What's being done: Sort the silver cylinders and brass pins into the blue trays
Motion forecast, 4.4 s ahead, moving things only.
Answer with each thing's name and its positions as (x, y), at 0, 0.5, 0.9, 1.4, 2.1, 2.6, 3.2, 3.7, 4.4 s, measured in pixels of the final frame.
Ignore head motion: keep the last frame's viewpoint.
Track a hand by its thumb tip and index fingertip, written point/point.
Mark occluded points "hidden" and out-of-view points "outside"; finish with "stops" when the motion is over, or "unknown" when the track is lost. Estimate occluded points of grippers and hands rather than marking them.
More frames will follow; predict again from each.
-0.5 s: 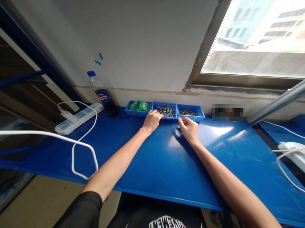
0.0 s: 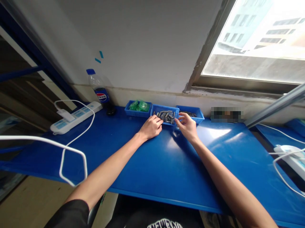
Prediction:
blue plastic tray: (192, 114) (192, 114) (192, 114) (192, 114) (192, 114) (192, 114) (190, 116) (175, 113) (157, 117)
bunch of silver cylinders: (166, 117) (171, 122) (173, 125) (172, 130) stops
bunch of brass pins: (191, 115) (191, 115) (191, 115) (191, 115) (191, 115) (191, 115) (191, 115) (169, 112) (161, 123)
left hand: (161, 125)/(164, 123) (172, 126)/(169, 121) (172, 128)/(168, 124) (172, 133)/(168, 129) (170, 132)/(169, 128) (166, 132)/(166, 127) (167, 124)/(169, 125) (174, 118)/(172, 107) (152, 108)/(144, 109)
right hand: (175, 119)/(178, 116) (175, 122)/(180, 122) (175, 124)/(179, 123) (176, 127)/(179, 127) (176, 121)/(182, 122) (174, 108)/(177, 107) (188, 121)/(187, 118) (173, 120)/(170, 118) (175, 125)/(174, 123)

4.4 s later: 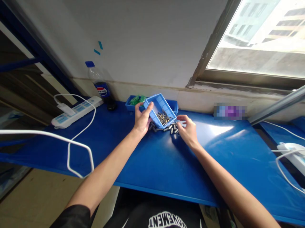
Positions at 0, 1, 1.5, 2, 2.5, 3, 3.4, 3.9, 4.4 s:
blue plastic tray: (160, 112) (159, 111) (164, 110) (172, 107) (173, 99) (193, 106) (192, 110) stops
bunch of brass pins: (163, 118) (161, 117) (168, 123) (166, 126) stops
left hand: (154, 102)/(145, 104) (159, 105)/(148, 97) (170, 112)/(162, 101) (176, 115)/(173, 102) (181, 107)/(169, 94) (165, 107)/(167, 106) (173, 114)/(176, 112) (191, 123)/(193, 121) (184, 134)/(189, 130)
right hand: (177, 121)/(176, 118) (173, 124)/(173, 121) (175, 121)/(174, 121) (176, 122)/(174, 120) (171, 120)/(171, 114) (196, 113)/(194, 111) (193, 116)/(192, 112) (196, 117)/(196, 110) (200, 116)/(199, 111)

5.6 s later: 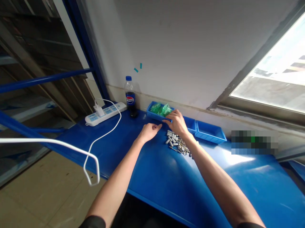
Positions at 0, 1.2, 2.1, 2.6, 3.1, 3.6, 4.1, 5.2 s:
blue plastic tray: (160, 112) (179, 128) (182, 129) (156, 120) (156, 116) (159, 116) stops
bunch of green plastic bags: (161, 110) hidden (185, 150) (185, 150) (185, 150) (185, 150) (185, 150) (188, 146)
left hand: (162, 126)/(159, 132) (190, 140)/(176, 117) (194, 140)/(195, 126) (152, 121)/(145, 115) (151, 120)/(145, 113) (159, 130)/(160, 124) (171, 135)/(173, 131) (180, 151)/(178, 150)
right hand: (163, 121)/(164, 122) (198, 139)/(182, 129) (209, 138)/(202, 131) (163, 137)/(160, 134) (161, 124)/(157, 123) (161, 122)/(160, 116) (189, 131)/(186, 130) (192, 147)/(198, 146)

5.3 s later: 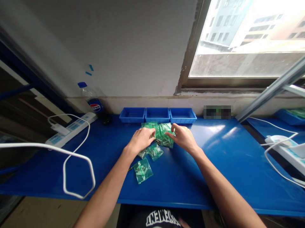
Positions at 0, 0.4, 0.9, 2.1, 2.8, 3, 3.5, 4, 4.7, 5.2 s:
left hand: (155, 139)/(153, 139) (152, 140)/(153, 138) (155, 157)/(157, 157) (142, 133)/(144, 130) (151, 153)/(146, 140) (151, 139)/(149, 133) (149, 131)/(150, 130) (164, 121)/(163, 124) (158, 122)/(156, 126) (162, 128)/(160, 132)
right hand: (168, 132)/(172, 133) (167, 139)/(173, 141) (176, 150)/(185, 155) (165, 137)/(164, 135) (161, 144)/(161, 144) (160, 152)/(161, 146) (163, 140)/(164, 142) (177, 119)/(177, 120) (185, 133)/(183, 129) (184, 131)/(180, 127)

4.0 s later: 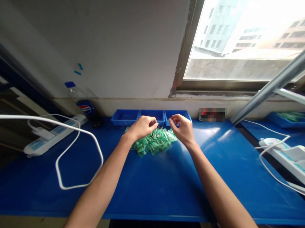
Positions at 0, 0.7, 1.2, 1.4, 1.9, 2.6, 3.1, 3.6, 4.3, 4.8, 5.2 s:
small green plastic bag: hidden (177, 133) (177, 132) (177, 125) (160, 125) (146, 103) (131, 118) stops
small green plastic bag: hidden hidden hidden hidden hidden hidden hidden (171, 135) (167, 123) (159, 123) (158, 124)
left hand: (158, 123)/(157, 127) (152, 124)/(150, 129) (156, 131)/(154, 135) (158, 128)/(157, 131) (160, 127)/(155, 135) (145, 99)/(147, 107) (128, 111)/(125, 118) (151, 116)/(150, 123) (162, 126)/(161, 129) (160, 128)/(156, 128) (156, 126)/(154, 134)
right hand: (171, 121)/(172, 122) (180, 136)/(179, 132) (179, 134)/(175, 130) (178, 128)/(177, 125) (165, 127)/(166, 121) (168, 87)/(162, 92) (159, 106)/(157, 113) (171, 133)/(172, 129) (169, 125)/(169, 115) (161, 122)/(162, 120) (167, 123)/(165, 122)

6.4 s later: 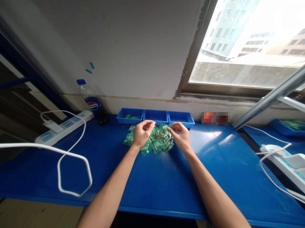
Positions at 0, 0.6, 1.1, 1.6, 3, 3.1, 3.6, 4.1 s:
small green plastic bag: (164, 130) (162, 128) (129, 116) hidden hidden hidden hidden hidden
small green plastic bag: hidden hidden (166, 146) (168, 132) (132, 116) hidden hidden hidden
small green plastic bag: hidden hidden hidden (158, 147) (158, 145) (159, 143) (165, 131) (156, 124)
left hand: (156, 123)/(156, 124) (160, 130)/(157, 135) (138, 115)/(140, 116) (154, 123)/(155, 123) (147, 119)/(149, 121) (147, 119)/(149, 121) (163, 132)/(161, 134) (154, 124)/(153, 130)
right hand: (168, 127)/(172, 128) (169, 125)/(171, 123) (164, 143)/(174, 143) (169, 129)/(174, 133) (154, 150)/(165, 145) (155, 146)/(166, 144) (168, 127)/(171, 132) (170, 127)/(172, 124)

